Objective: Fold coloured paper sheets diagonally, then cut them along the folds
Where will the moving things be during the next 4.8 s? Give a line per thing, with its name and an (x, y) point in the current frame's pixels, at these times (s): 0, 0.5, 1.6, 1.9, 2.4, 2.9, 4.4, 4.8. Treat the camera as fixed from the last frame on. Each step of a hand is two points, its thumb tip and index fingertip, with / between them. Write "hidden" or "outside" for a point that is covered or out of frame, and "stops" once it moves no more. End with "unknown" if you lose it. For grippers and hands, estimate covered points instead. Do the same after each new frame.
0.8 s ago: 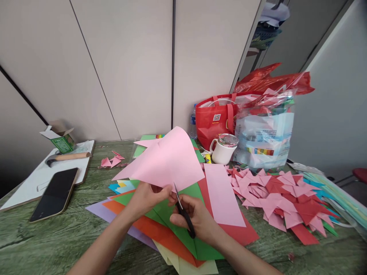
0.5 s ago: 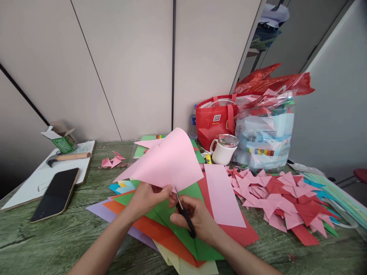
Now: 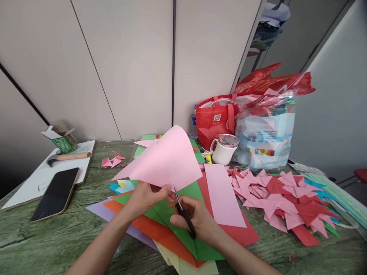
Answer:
left hand: (173, 187)/(173, 194) (173, 188)/(172, 194) (176, 192)/(177, 199) (177, 192)/(177, 200) (173, 183)/(172, 200) (174, 187)/(174, 202) (174, 186)/(172, 203) (173, 186)/(171, 203)

